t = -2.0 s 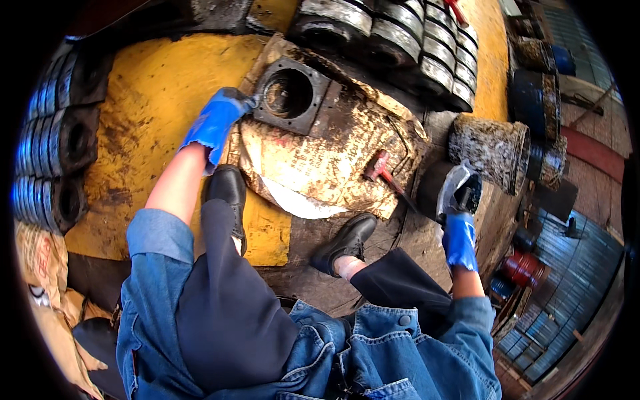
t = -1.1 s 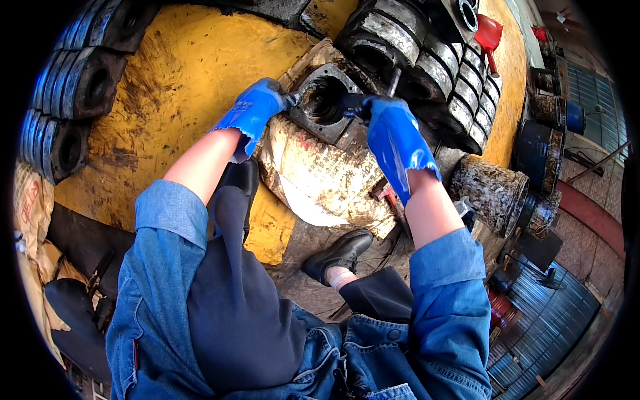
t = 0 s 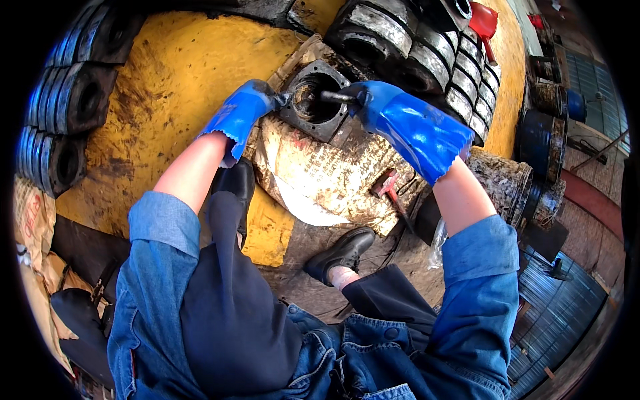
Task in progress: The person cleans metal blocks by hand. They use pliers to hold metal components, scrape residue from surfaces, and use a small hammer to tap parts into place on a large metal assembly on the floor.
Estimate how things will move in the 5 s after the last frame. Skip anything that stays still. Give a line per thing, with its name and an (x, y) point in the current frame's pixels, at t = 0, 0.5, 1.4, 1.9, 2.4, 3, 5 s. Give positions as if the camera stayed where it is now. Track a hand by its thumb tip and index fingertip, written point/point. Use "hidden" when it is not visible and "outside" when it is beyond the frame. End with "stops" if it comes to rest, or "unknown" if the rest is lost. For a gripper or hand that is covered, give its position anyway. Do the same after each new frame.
square metal block with round bore: (317, 99) (323, 100) (322, 99) (320, 100) (337, 97) (308, 92) (377, 128)
flat metal scraper with T-handle: (335, 98) (348, 103) (358, 100) (331, 75) (356, 116) (476, 241) (343, 190)
left hand: (285, 100)/(274, 96) (290, 99)/(275, 95) (288, 97)/(272, 97) (290, 97)/(277, 95) (287, 96)/(279, 97) (282, 91)/(274, 92) (388, 127)/(385, 122)
right hand: (364, 118)/(349, 102) (346, 120)/(348, 115) (366, 125)/(366, 122) (337, 91)/(336, 90) (372, 115)/(355, 101) (478, 252)/(470, 253) (387, 137)/(388, 126)

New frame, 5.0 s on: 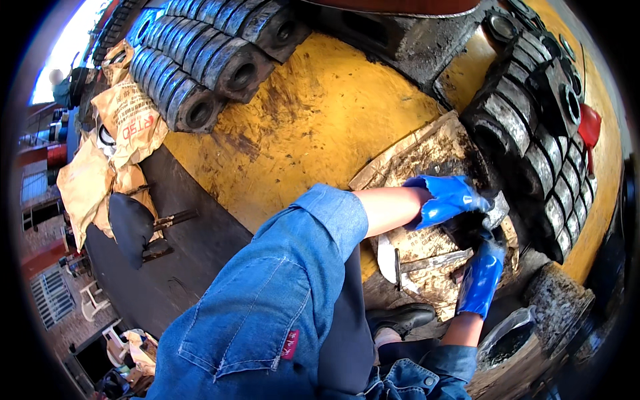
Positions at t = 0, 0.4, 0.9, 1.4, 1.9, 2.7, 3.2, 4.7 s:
square metal block with round bore: (478, 215) (436, 183) (236, 141) (224, 144) (219, 145) (198, 118) (208, 117) (208, 117)
left hand: (488, 215)/(486, 211) (407, 168)/(416, 177) (206, 149)/(223, 141) (236, 184)/(244, 183) (231, 155)/(231, 150) (217, 135)/(222, 132) (280, 142)/(291, 140) (488, 272)/(508, 244)
right hand: (483, 226)/(487, 217) (439, 182)/(443, 176) (353, 89)/(353, 69) (480, 295)/(486, 282) (469, 296)/(473, 283) (460, 300)/(464, 288) (458, 324)/(463, 314) (503, 270)/(517, 257)

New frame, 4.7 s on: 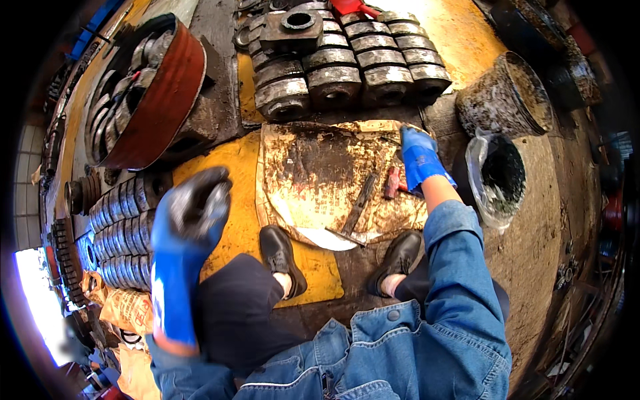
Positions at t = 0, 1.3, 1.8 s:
left hand: (222, 196)/(223, 175) (221, 214)/(220, 194) (235, 205)/(220, 178)
right hand: (408, 147)/(406, 128) (391, 125)/(398, 122) (469, 174)/(473, 166)

